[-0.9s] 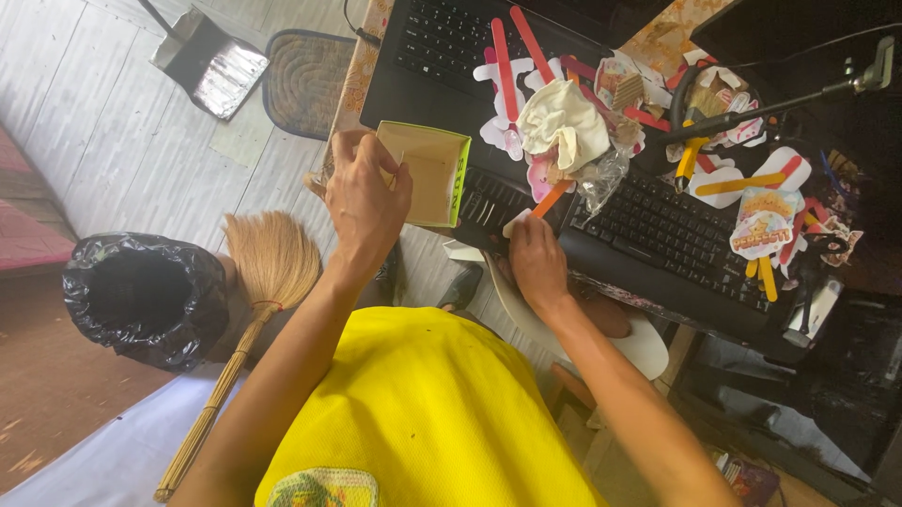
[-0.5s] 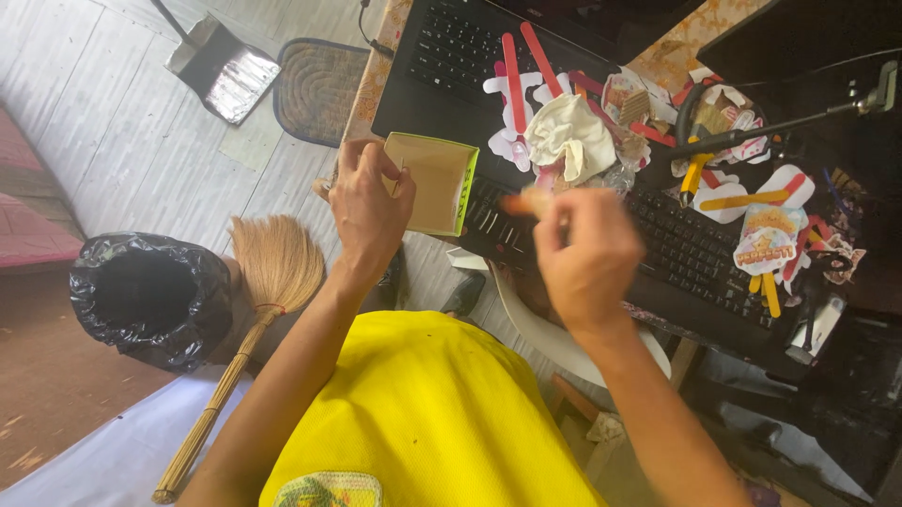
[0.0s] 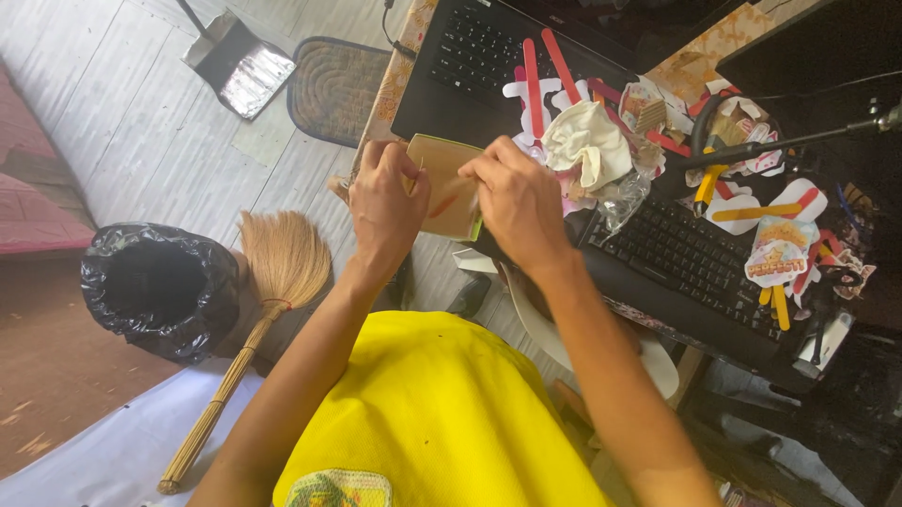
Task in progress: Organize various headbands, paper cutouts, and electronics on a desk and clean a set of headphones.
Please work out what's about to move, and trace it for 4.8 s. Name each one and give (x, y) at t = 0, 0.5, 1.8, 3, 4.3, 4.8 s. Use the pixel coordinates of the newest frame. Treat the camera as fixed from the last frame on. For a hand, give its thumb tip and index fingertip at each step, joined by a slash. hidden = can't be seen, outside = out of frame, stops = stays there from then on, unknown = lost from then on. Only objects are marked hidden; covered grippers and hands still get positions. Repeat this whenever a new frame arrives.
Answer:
small cardboard box with green side: (444, 187) (460, 169) (455, 189) (469, 213) (457, 173) (454, 183)
paper cutout on pink stick: (524, 138) (524, 138) (561, 145) (499, 126) hidden hidden
paper cutout on red stick: (533, 93) (533, 93) (533, 93) (533, 93) (533, 93) (518, 78)
left hand: (420, 173)/(407, 171) (426, 187)/(416, 156) (405, 192)/(405, 130) (471, 163)/(463, 144) (430, 165)/(405, 117) (407, 183)/(412, 115)
right hand: (477, 175)/(471, 162) (429, 188)/(427, 178) (581, 123)/(583, 118) (456, 151)/(502, 89) (427, 166)/(410, 210) (511, 143)/(514, 116)

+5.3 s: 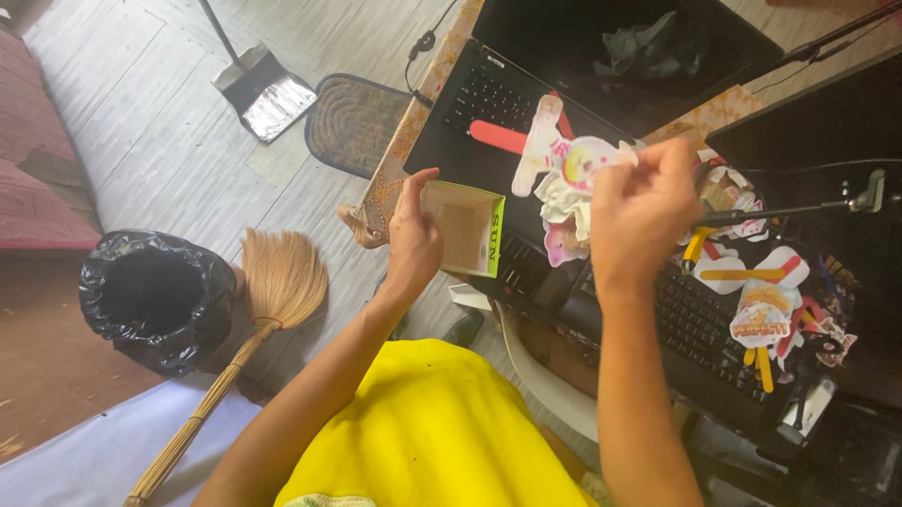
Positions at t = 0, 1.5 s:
crumpled white cloth: (567, 204) (505, 136)
right hand: (620, 155)/(626, 165) (541, 160)/(545, 133)

